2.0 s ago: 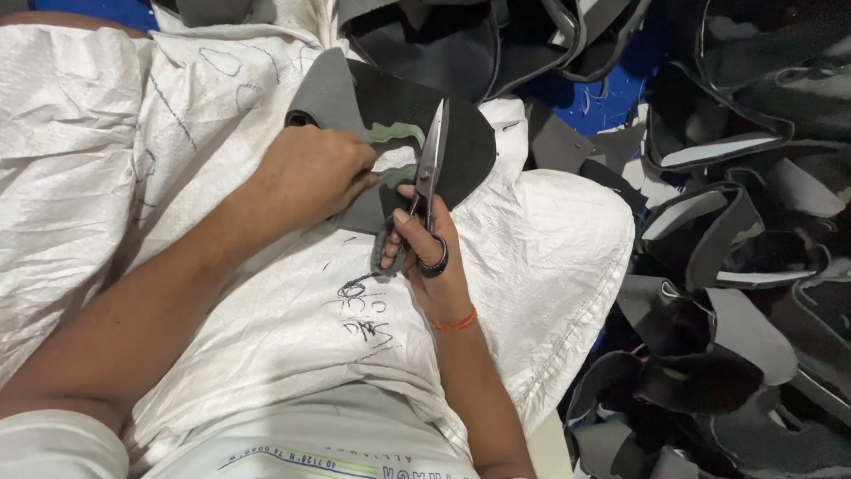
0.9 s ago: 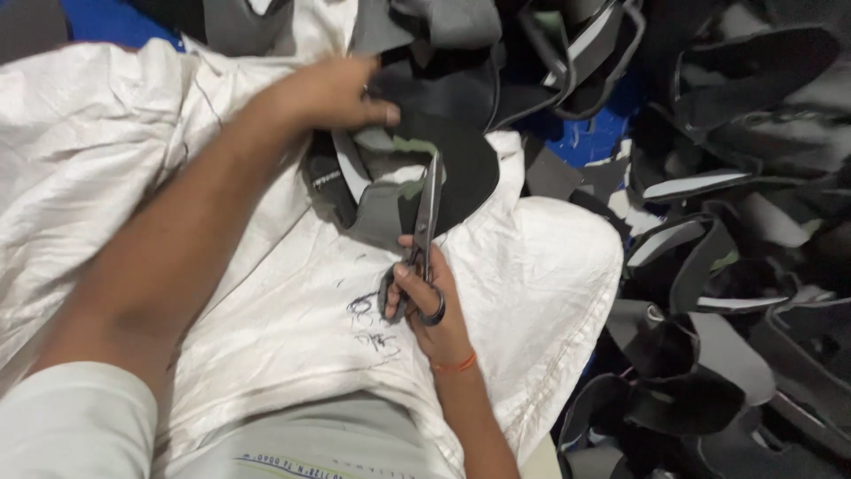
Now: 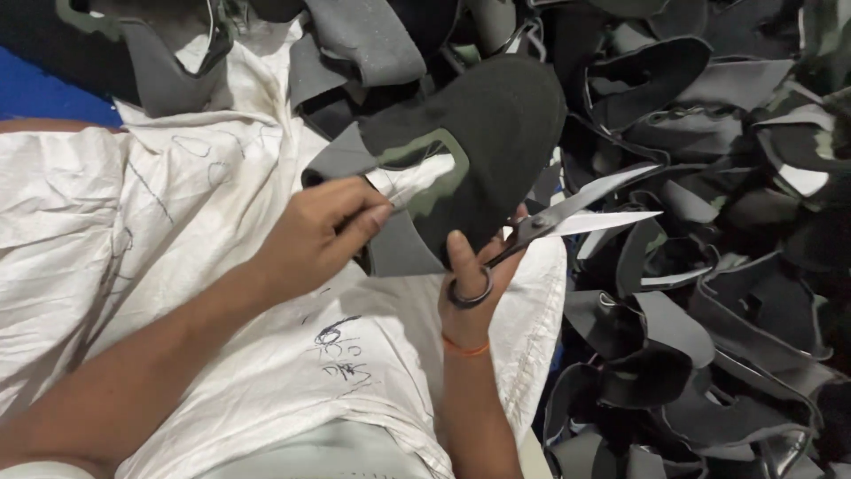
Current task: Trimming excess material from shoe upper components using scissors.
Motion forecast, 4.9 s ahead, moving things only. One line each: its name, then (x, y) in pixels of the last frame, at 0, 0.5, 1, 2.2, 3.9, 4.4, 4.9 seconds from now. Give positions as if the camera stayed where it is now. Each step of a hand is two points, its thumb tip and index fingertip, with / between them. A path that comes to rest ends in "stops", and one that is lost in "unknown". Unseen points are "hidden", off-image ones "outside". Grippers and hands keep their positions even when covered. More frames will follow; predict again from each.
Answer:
large metal scissors: (535, 228) (548, 229) (499, 249) (423, 275) hidden hidden hidden
black and grey shoe upper: (439, 166) (437, 171) (398, 178) (404, 187) (411, 176) (415, 116) (295, 55)
left hand: (380, 212)/(378, 211) (383, 249)/(384, 221) (366, 210)/(358, 207) (385, 242)/(368, 204) (380, 230)/(372, 198) (378, 217)/(390, 189) (264, 71)/(235, 51)
right hand: (454, 237)/(507, 191) (455, 237)/(505, 201) (460, 273)/(485, 245) (434, 304)/(399, 295) unknown

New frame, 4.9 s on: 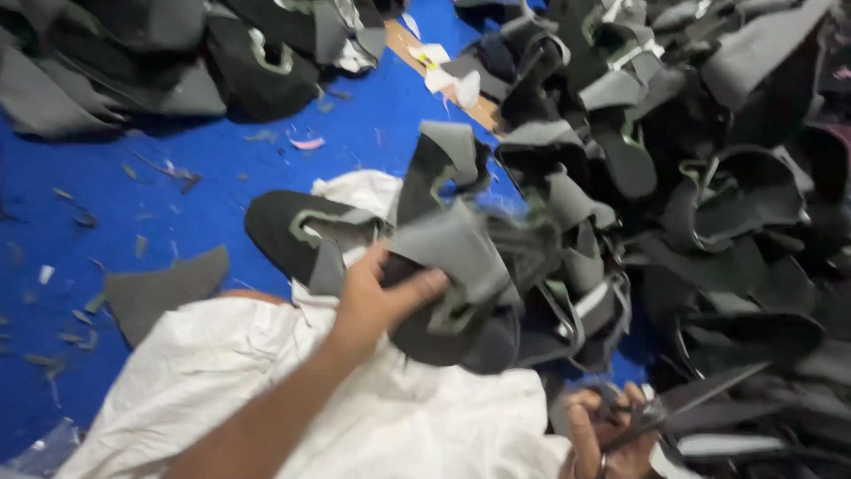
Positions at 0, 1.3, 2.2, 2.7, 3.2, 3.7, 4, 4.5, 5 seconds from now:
large metal scissors: hidden (489, 416) (487, 416) (491, 406) (548, 408) (516, 386) (515, 380) (520, 385) (543, 351)
black and grey shoe upper: (459, 279) (493, 332) (491, 331) (484, 324) (452, 298) (437, 305) (437, 320) (441, 321) (452, 330)
left hand: (440, 285)/(427, 271) (440, 301)/(504, 320) (440, 299)/(491, 326) (436, 299)/(481, 326) (446, 369)/(460, 323) (442, 317)/(446, 277) (451, 335)/(455, 294) (453, 332)/(462, 293) (480, 350)/(481, 314)

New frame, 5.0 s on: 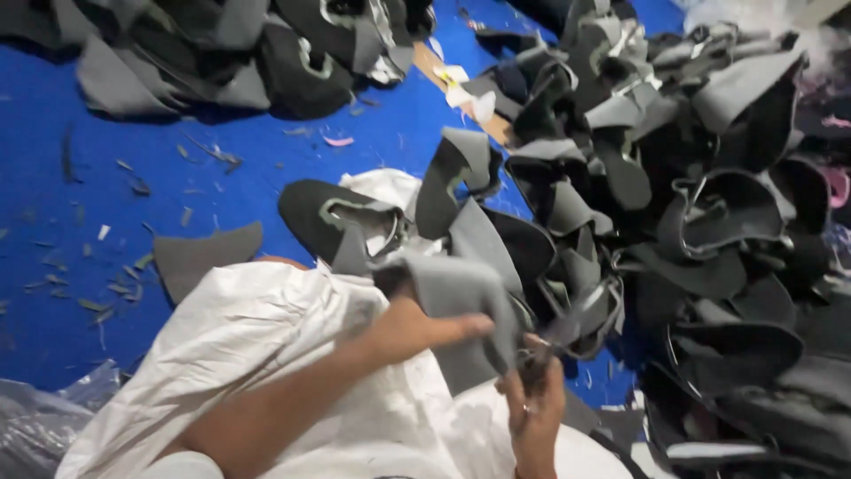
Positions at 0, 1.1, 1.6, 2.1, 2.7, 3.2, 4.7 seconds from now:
large metal scissors: (545, 346) (562, 348) (605, 386) (587, 371) (554, 413) (478, 381) (481, 366)
black and grey shoe upper: (343, 226) (341, 223) (509, 348) (498, 348) (493, 342) (457, 323) (456, 330)
left hand: (485, 333)/(486, 303) (382, 263)/(380, 254) (528, 373)/(506, 329) (490, 336)/(489, 326) (491, 328)/(479, 331) (453, 296)/(453, 295) (456, 299)/(465, 294)
right hand: (505, 375)/(526, 347) (529, 353)/(542, 332) (540, 359)/(550, 333) (568, 381)/(554, 349) (562, 371)/(544, 345) (501, 403)/(469, 388) (463, 377)/(459, 376)

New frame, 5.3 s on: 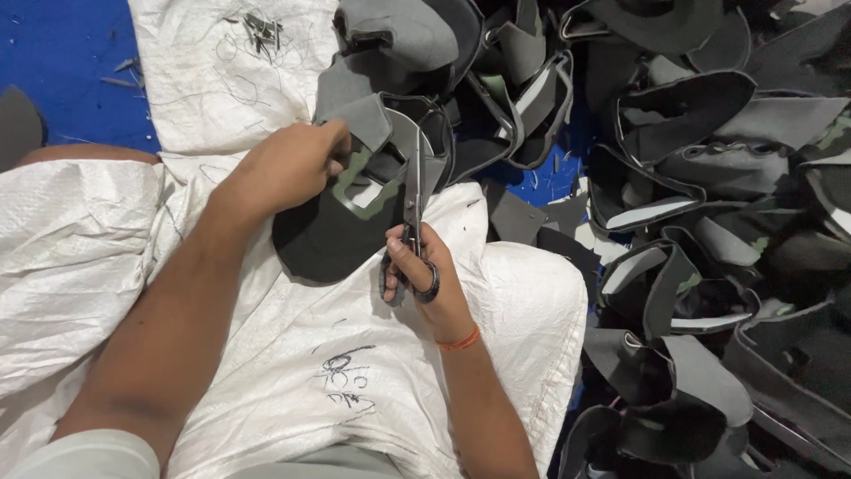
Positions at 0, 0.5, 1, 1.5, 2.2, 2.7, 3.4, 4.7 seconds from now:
large metal scissors: (411, 224) (412, 219) (385, 238) (389, 233) (447, 219) (533, 214) (488, 152) (409, 240)
black and grey shoe upper: (359, 189) (368, 187) (360, 188) (360, 187) (363, 191) (435, 192) (255, 50) (359, 133)
left hand: (337, 164)/(336, 156) (361, 178)/(362, 171) (356, 148)/(349, 148) (348, 149)/(347, 148) (364, 147)/(341, 130) (418, 240)/(427, 211) (179, 13)/(250, 17) (267, 85)/(334, 30)
right hand: (392, 242)/(389, 236) (392, 240)/(390, 237) (397, 262)/(365, 261) (393, 255)/(372, 260) (411, 247)/(423, 208) (465, 233)/(498, 191) (436, 200)/(438, 153) (484, 287)/(360, 263)

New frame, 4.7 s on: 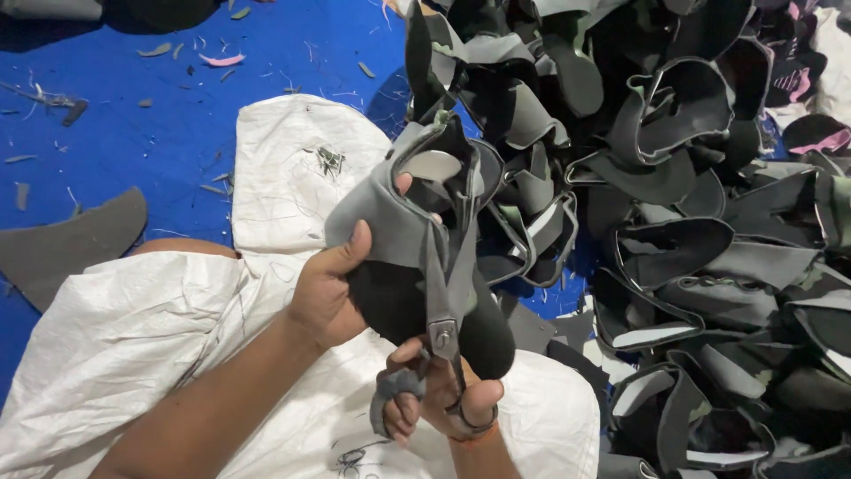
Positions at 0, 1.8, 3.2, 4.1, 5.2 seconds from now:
large metal scissors: (443, 338) hidden (450, 293) (452, 288) hidden
black and grey shoe upper: (415, 253) (382, 198) (353, 204) (362, 213) (463, 234)
left hand: (357, 218)/(406, 182) (374, 283)/(397, 239) (357, 229)/(357, 204) (377, 237)/(378, 219) (380, 320)/(402, 276)

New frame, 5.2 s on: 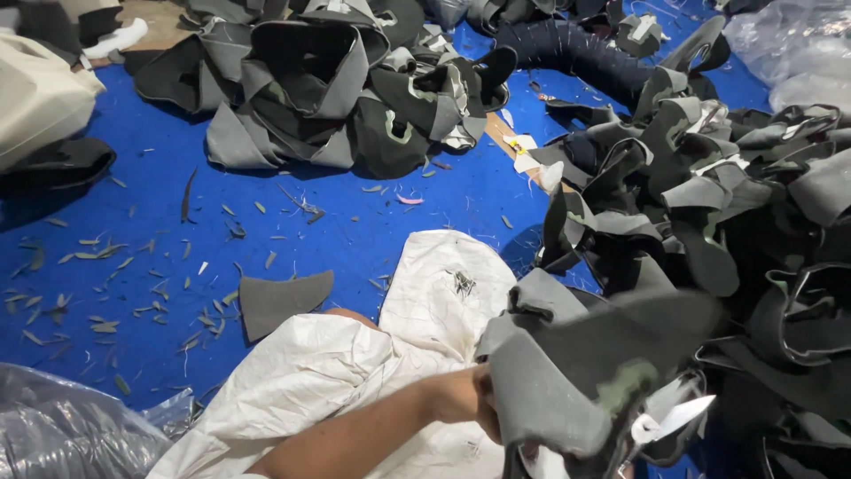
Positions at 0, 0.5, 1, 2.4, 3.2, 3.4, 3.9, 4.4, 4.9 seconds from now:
large metal scissors: hidden hidden outside (529, 444) (527, 445) (528, 431) (583, 427) (629, 438) (652, 443)
black and grey shoe upper: (592, 379) (590, 393) (564, 421) (505, 309) (504, 305) (518, 311) (497, 299) (551, 405) (466, 4)
left hand: (498, 435)/(526, 401) (514, 416)/(539, 395) (495, 457)/(522, 429) (506, 356)/(508, 337) (508, 358)/(508, 345) (512, 362)/(504, 348) (494, 334)/(499, 329) (557, 437)/(569, 405) (451, 54)/(431, 33)

